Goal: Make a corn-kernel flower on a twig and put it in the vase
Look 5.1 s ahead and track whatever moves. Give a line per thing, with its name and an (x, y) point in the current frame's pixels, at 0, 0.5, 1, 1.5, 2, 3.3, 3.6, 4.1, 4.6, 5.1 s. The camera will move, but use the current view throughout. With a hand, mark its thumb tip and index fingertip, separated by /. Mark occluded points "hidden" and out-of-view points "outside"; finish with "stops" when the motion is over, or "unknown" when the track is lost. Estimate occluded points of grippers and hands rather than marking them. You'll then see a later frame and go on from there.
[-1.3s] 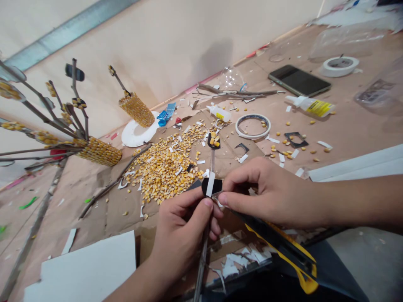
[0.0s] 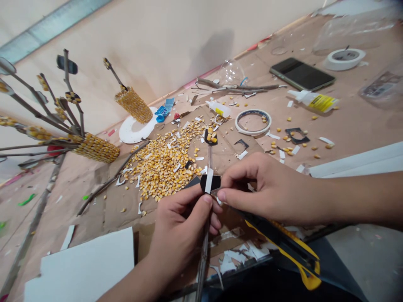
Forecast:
twig with black flower pads: (207, 218) (209, 217) (208, 218) (208, 219) (210, 218) (208, 217) (209, 218) (209, 218) (209, 218) (215, 223)
yellow and black utility knife: (278, 240) (278, 239) (273, 236) (274, 236) (281, 242) (279, 235) (279, 236) (277, 239) (263, 203) (249, 194)
left hand: (217, 195)/(222, 210) (219, 195)/(223, 208) (218, 194)/(223, 207) (220, 195)/(224, 211) (219, 196)/(225, 207) (218, 191)/(224, 206) (219, 194)/(224, 208) (220, 194)/(225, 208) (215, 190)/(220, 204) (229, 197)/(225, 196)
right hand: (219, 206)/(234, 215) (217, 205)/(231, 216) (215, 205)/(231, 216) (217, 207)/(234, 215) (219, 205)/(234, 218) (212, 201)/(234, 208) (212, 207)/(237, 214) (208, 207)/(237, 216) (216, 163)/(236, 184) (225, 190)/(224, 192)

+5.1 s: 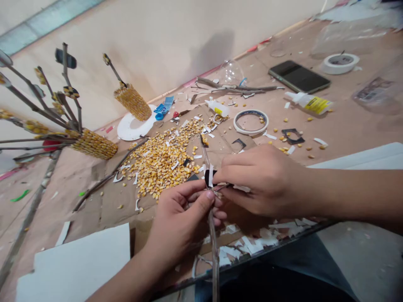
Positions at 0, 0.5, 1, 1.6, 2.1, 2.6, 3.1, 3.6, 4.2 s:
yellow and black utility knife: (244, 190) (238, 192) (251, 148) (249, 157) (247, 170) (245, 171) (246, 176) (243, 183) (245, 178)
left hand: (225, 193)/(221, 193) (230, 195)/(231, 193) (223, 192)/(220, 204) (223, 194)/(222, 205) (219, 190)/(219, 197) (224, 195)/(225, 201) (226, 195)/(226, 198) (228, 195)/(227, 198) (225, 192)/(223, 199)
right hand: (221, 186)/(220, 189) (220, 191)/(225, 191) (232, 152)/(236, 154) (224, 160)/(227, 167) (227, 180)/(230, 180) (231, 178)/(217, 181) (229, 184)/(225, 190) (227, 187)/(226, 194) (221, 187)/(210, 170)

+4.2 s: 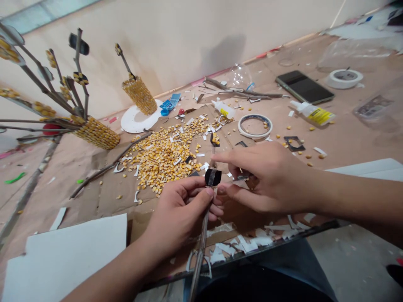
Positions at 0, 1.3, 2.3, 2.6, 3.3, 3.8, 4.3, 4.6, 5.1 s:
twig with black flower pads: (206, 216) (201, 215) (160, 189) (158, 193) (149, 195) (163, 179) (197, 194) stops
yellow and black utility knife: (247, 177) (250, 195) (250, 183) (244, 191) stops
yellow corn kernel: hidden hidden hidden hidden hidden hidden (218, 155) (213, 158) (204, 164)
left hand: (227, 189)/(223, 196) (219, 186)/(221, 191) (171, 158)/(173, 168) (173, 165)/(173, 168) (178, 175)/(176, 177) (178, 169)/(175, 156) (203, 193)/(206, 196) (206, 187)/(207, 181) (204, 178)/(204, 184)
right hand: (223, 184)/(213, 167) (225, 193)/(212, 179) (216, 217)/(224, 196) (216, 169)/(212, 172) (207, 162)/(199, 164) (207, 166)/(204, 168) (222, 151)/(227, 156) (220, 163)/(219, 170) (220, 181)/(221, 188)

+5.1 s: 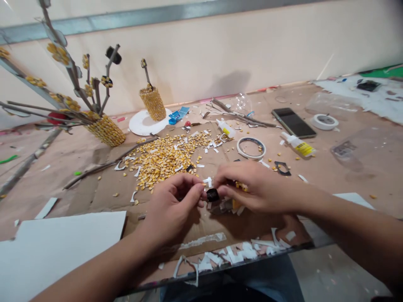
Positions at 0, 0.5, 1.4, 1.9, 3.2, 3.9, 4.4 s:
twig with black flower pads: (196, 199) (199, 201) (199, 201) (199, 201) (199, 201) (196, 196) (192, 190)
yellow and black utility knife: (237, 204) (241, 200) (233, 188) (232, 189) (240, 199) (244, 176) (244, 182)
yellow corn kernel: (209, 173) (200, 178) (202, 183) hidden hidden hidden hidden
left hand: (207, 185)/(205, 191) (204, 178)/(199, 186) (207, 184)/(203, 193) (210, 184)/(204, 192) (219, 199)/(213, 202) (202, 196)/(202, 197) (199, 189)/(200, 192)
right hand: (221, 190)/(220, 196) (245, 204)/(244, 202) (223, 198)/(218, 191) (220, 198)/(215, 190) (227, 201)/(217, 201) (234, 177)/(228, 182) (238, 184)/(230, 189)

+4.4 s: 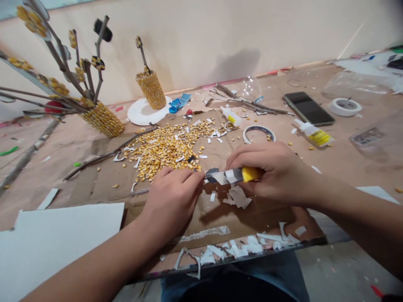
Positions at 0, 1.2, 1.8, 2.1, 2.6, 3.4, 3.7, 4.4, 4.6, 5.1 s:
twig with black flower pads: (192, 183) (197, 186) (197, 187) (198, 186) (199, 188) (202, 194) (203, 193) (203, 193) (204, 195) (203, 196)
yellow and black utility knife: (249, 174) (246, 177) (245, 177) (246, 179) (247, 174) (246, 182) (245, 177) (248, 169) (252, 160) (262, 143)
yellow corn kernel: hidden hidden hidden hidden (213, 185) hidden hidden (228, 189) (225, 191) (225, 191)
left hand: (200, 182)/(201, 185) (206, 190)/(206, 191) (207, 189)/(206, 191) (208, 191)/(205, 193) (210, 194)/(209, 191) (212, 198)/(211, 196) (213, 196)/(214, 193) (209, 197)/(210, 198) (212, 197)/(212, 198) (183, 159)/(184, 158)
right hand: (242, 176)/(234, 181) (233, 182)/(231, 187) (234, 185)/(229, 185) (234, 185)/(232, 190) (231, 184)/(236, 185) (231, 191)/(240, 195) (226, 188)/(238, 191) (223, 178)/(239, 182) (227, 167)/(246, 173) (230, 145)/(263, 156)

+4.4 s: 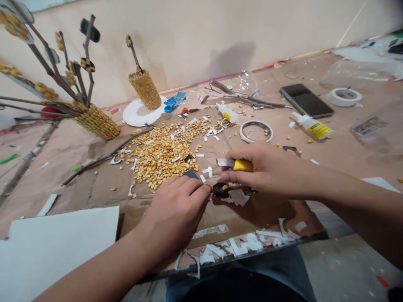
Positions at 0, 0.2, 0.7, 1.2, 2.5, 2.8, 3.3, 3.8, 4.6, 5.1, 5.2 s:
yellow and black utility knife: (244, 166) (247, 157) (256, 140) (257, 138) (244, 151) (240, 173) (236, 190) (225, 160) (236, 157) stops
left hand: (207, 196)/(207, 197) (210, 196)/(209, 198) (179, 159)/(180, 158) (179, 157)/(179, 161) (181, 155)/(180, 160) (210, 174)/(211, 176) (211, 182)/(213, 187) (146, 143)/(149, 151) (153, 162)/(159, 162) (159, 158)/(161, 162) (165, 159)/(168, 165)
right hand: (219, 177)/(236, 180) (222, 165)/(242, 171) (224, 143)/(258, 153) (224, 141)/(261, 149) (223, 154)/(241, 161) (228, 171)/(217, 171) (229, 182)/(214, 186) (220, 164)/(213, 163) (227, 160)/(230, 165) (229, 160)/(230, 164) (227, 159)/(227, 162)

